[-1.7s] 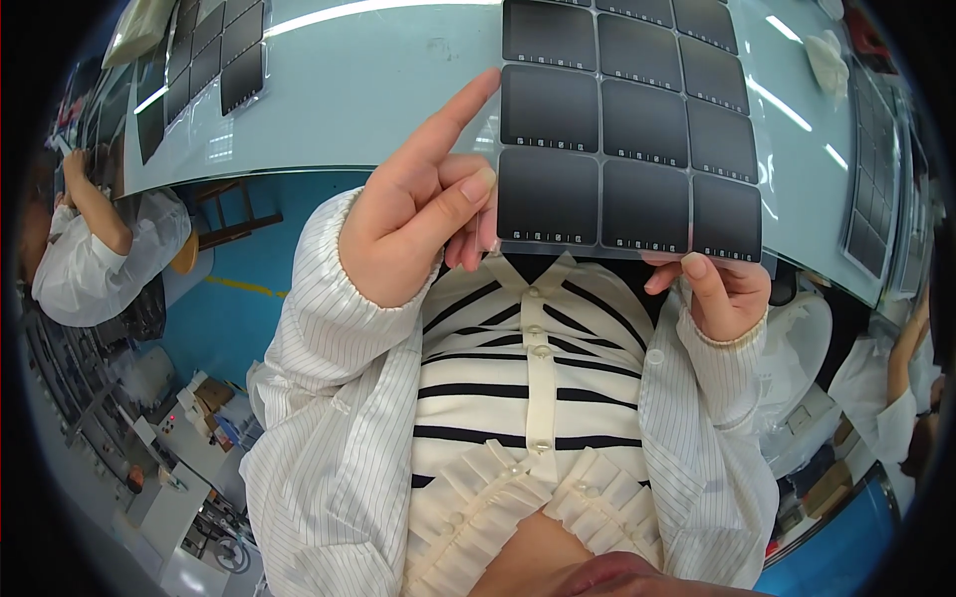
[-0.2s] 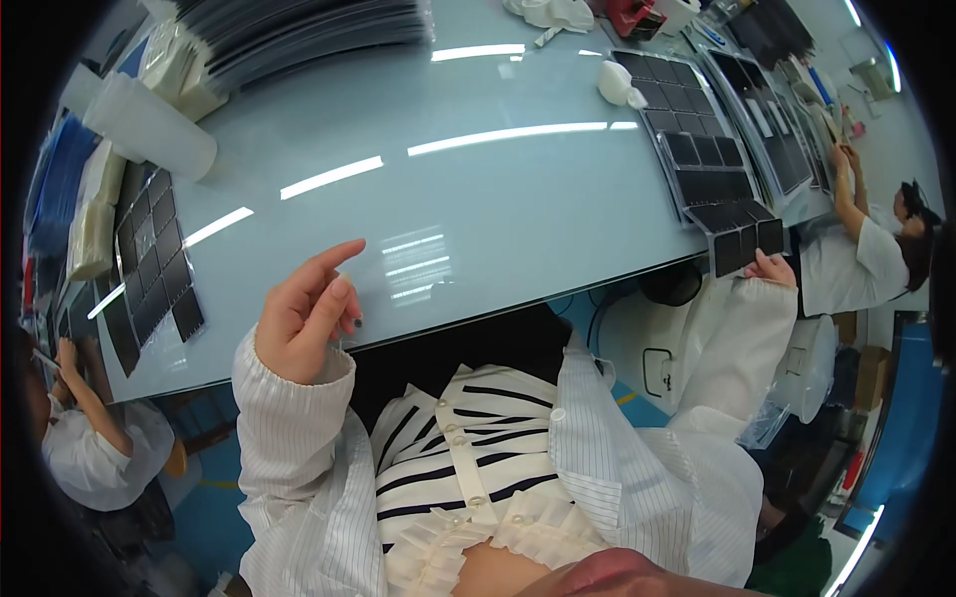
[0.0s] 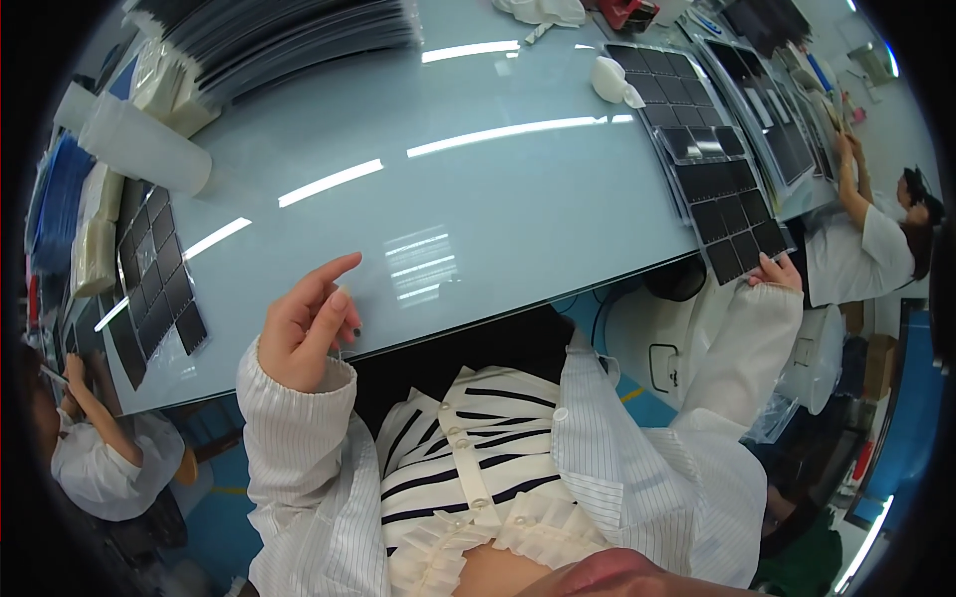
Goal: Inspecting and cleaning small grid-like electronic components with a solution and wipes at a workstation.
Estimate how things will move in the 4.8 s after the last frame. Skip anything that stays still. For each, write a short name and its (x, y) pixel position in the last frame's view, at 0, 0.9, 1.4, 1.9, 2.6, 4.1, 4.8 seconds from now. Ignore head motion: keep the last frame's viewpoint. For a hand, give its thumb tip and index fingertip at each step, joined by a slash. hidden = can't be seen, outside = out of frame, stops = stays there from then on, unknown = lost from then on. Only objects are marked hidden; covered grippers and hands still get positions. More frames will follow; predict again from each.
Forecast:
clear sheet with grid of black panels: (720, 197) (780, 132) (722, 25) (689, 134) (682, 127) (679, 116) (679, 116)
left hand: (340, 290)/(355, 262) (346, 279)/(360, 255) (339, 278)/(355, 252) (345, 284)/(360, 256) (346, 287)/(359, 260) (358, 297)/(368, 268) (367, 302)/(372, 270)
right hand: (761, 251)/(759, 250) (873, 93)/(866, 77) (817, 9)/(803, 3) (746, 210)/(749, 205) (742, 187)/(761, 194) (722, 209)/(728, 233) (691, 175)/(719, 197)

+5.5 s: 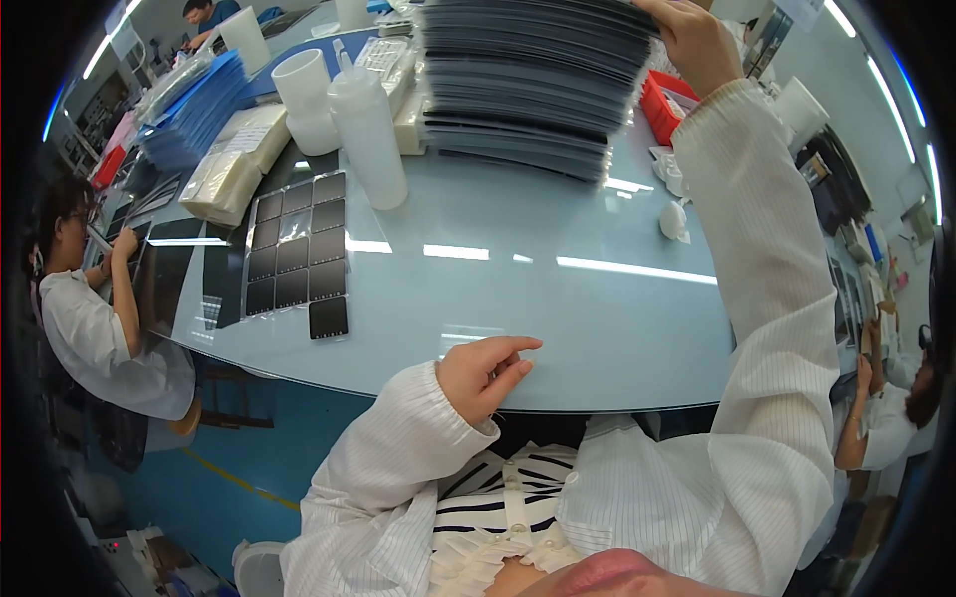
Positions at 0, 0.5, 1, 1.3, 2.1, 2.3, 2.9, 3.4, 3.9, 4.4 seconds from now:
clear sheet with grid of black panels: (538, 7) (614, 152) (526, 350) (570, 363) (601, 357) (601, 359) (600, 363) (583, 366) (570, 366) (555, 365)
left hand: (526, 366)/(533, 347) (459, 297)/(504, 271) (457, 297)/(514, 297) (437, 312)/(535, 317) (515, 368)/(509, 359) (516, 371)/(510, 363) (515, 374)/(510, 369) (486, 356)/(487, 360) (463, 354)/(468, 357) (427, 356)/(439, 353)
right hand: (653, 19)/(641, 5) (616, 260)/(616, 259) (605, 417)/(612, 353) (649, 331)/(655, 354) (676, 355)/(677, 365) (679, 354)/(682, 366) (676, 357)/(684, 370) (659, 368)/(664, 372) (652, 373)/(653, 372) (639, 373)/(641, 372)

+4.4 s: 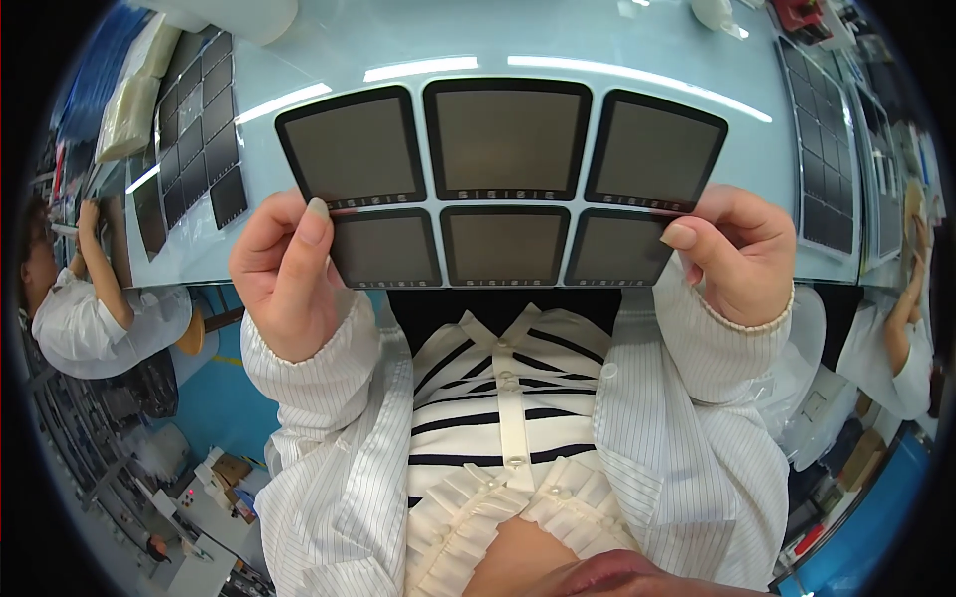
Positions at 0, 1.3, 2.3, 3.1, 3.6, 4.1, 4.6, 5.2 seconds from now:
clear sheet with grid of black panels: (505, 209) (538, 155) (604, 170) (626, 173) (661, 149) (641, 144) (582, 137) (509, 132)
left hand: (299, 226)/(321, 214) (366, 232)/(369, 255) (438, 266)/(425, 288) (466, 278)/(443, 290) (482, 290)/(468, 279) (452, 263)/(451, 271) (388, 250)/(404, 247) (316, 229)/(341, 222)
right hand: (664, 228)/(667, 225) (753, 145)/(739, 113) (785, 172)/(783, 126) (797, 171)/(788, 126) (832, 155)/(813, 112) (838, 123)/(817, 72) (828, 102)/(800, 47) (804, 16)/outside

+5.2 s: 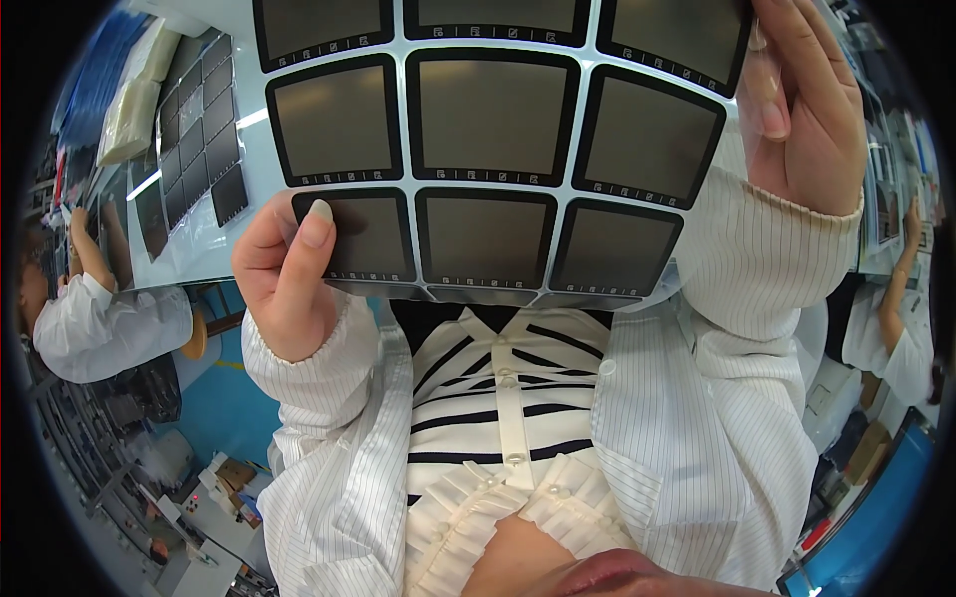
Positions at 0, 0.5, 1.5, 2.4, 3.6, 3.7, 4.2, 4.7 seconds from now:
clear sheet with grid of black panels: (493, 112) (478, 137) (462, 169) (498, 151) (628, 110) (629, 113) (631, 135) (574, 144)
small black-framed panel: hidden (605, 138) (583, 190) (530, 269) (360, 275) (355, 281) (368, 302) (389, 278)
small black-framed panel: hidden (357, 236) (387, 225) hidden (483, 144) (486, 147) (488, 180) (478, 262)
small black-framed panel: hidden hidden (556, 333) (548, 336) (672, 289) (672, 294) (669, 305) (663, 291)
left hand: (313, 214)/(337, 209) (370, 218)/(304, 114) (402, 205)/(257, 106) (472, 288)/(424, 298) (435, 257)/(398, 270) (439, 266)/(400, 279) (450, 295)/(416, 288) (454, 304)/(474, 280)
right hand: outside (622, 102)/(627, 139) (651, 115)/(593, 156) (625, 101)/(586, 134) (830, 66)/outside (837, 78)/outside (836, 82)/outside (679, 50)/(650, 0)

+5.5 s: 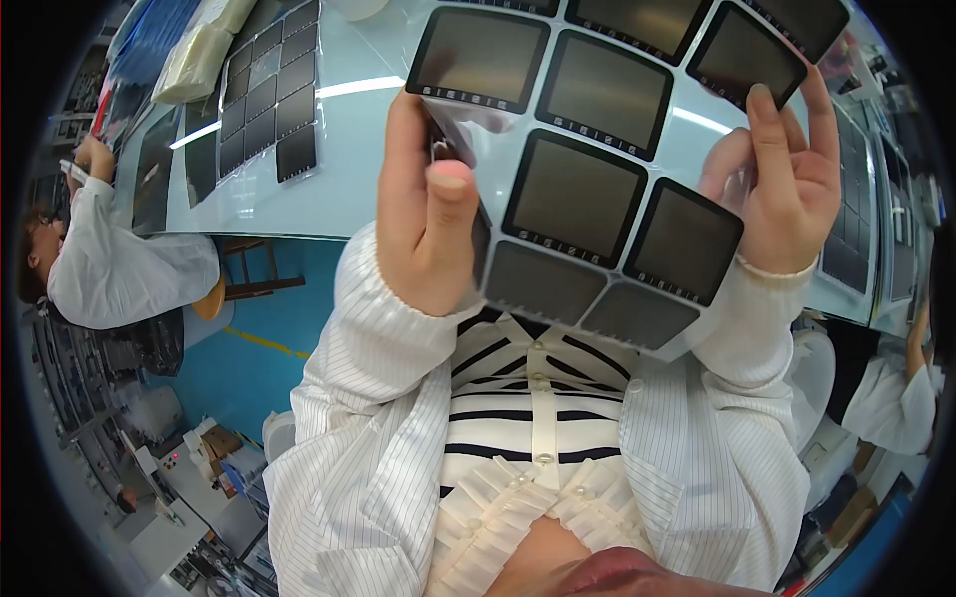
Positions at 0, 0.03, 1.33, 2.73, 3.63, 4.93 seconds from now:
clear sheet with grid of black panels: (602, 127) (598, 126) (608, 109) (637, 117) (664, 64) (497, 46)
small black-framed panel: (456, 164) (469, 224) (360, 214) (347, 201) (604, 304) (515, 234)
small black-framed panel: (456, 164) (469, 224) (360, 214) (347, 201) (604, 304) (515, 234)
small black-framed panel: (639, 315) (633, 320) (674, 252) (719, 228) (673, 201) (588, 169)
left hand: (440, 165)/(455, 72) (433, 170)/(460, 71) (391, 204)/(394, 222) (382, 176)/(375, 215) (635, 223)/(650, 257) (585, 218)/(576, 210)
right hand: (763, 103)/(779, 61) (757, 103)/(776, 63) (800, 40)/outside unknown

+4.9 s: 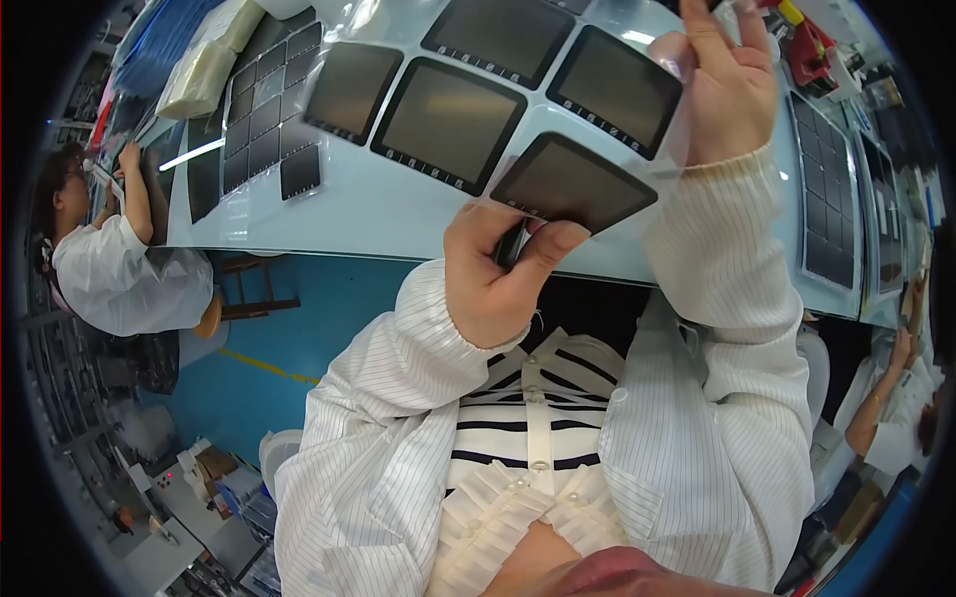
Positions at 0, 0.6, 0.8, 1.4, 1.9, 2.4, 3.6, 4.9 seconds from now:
clear sheet with grid of black panels: (493, 75) (535, 45) (566, 36) outside (714, 47) (715, 69) (609, 162) (567, 199)
small black-framed panel: (511, 245) (542, 250) (528, 241) (392, 262) hidden hidden hidden hidden
small black-framed panel: (575, 184) (545, 241) (528, 241) (392, 262) hidden hidden hidden hidden
left hand: (573, 228)/(566, 221) (535, 157)/(566, 195) (534, 211)/(565, 199) (405, 223)/(419, 239) (263, 215)/(262, 220) (271, 239)/(269, 237) (458, 216)/(478, 160) (434, 294)/(437, 216)
right hand: outside (698, 32)/(731, 0) (743, 23)/(763, 2) (859, 68)/(856, 63) (837, 88)/(835, 72) (831, 65)/(844, 52) (740, 86)/(735, 56) (665, 157)/(667, 113)

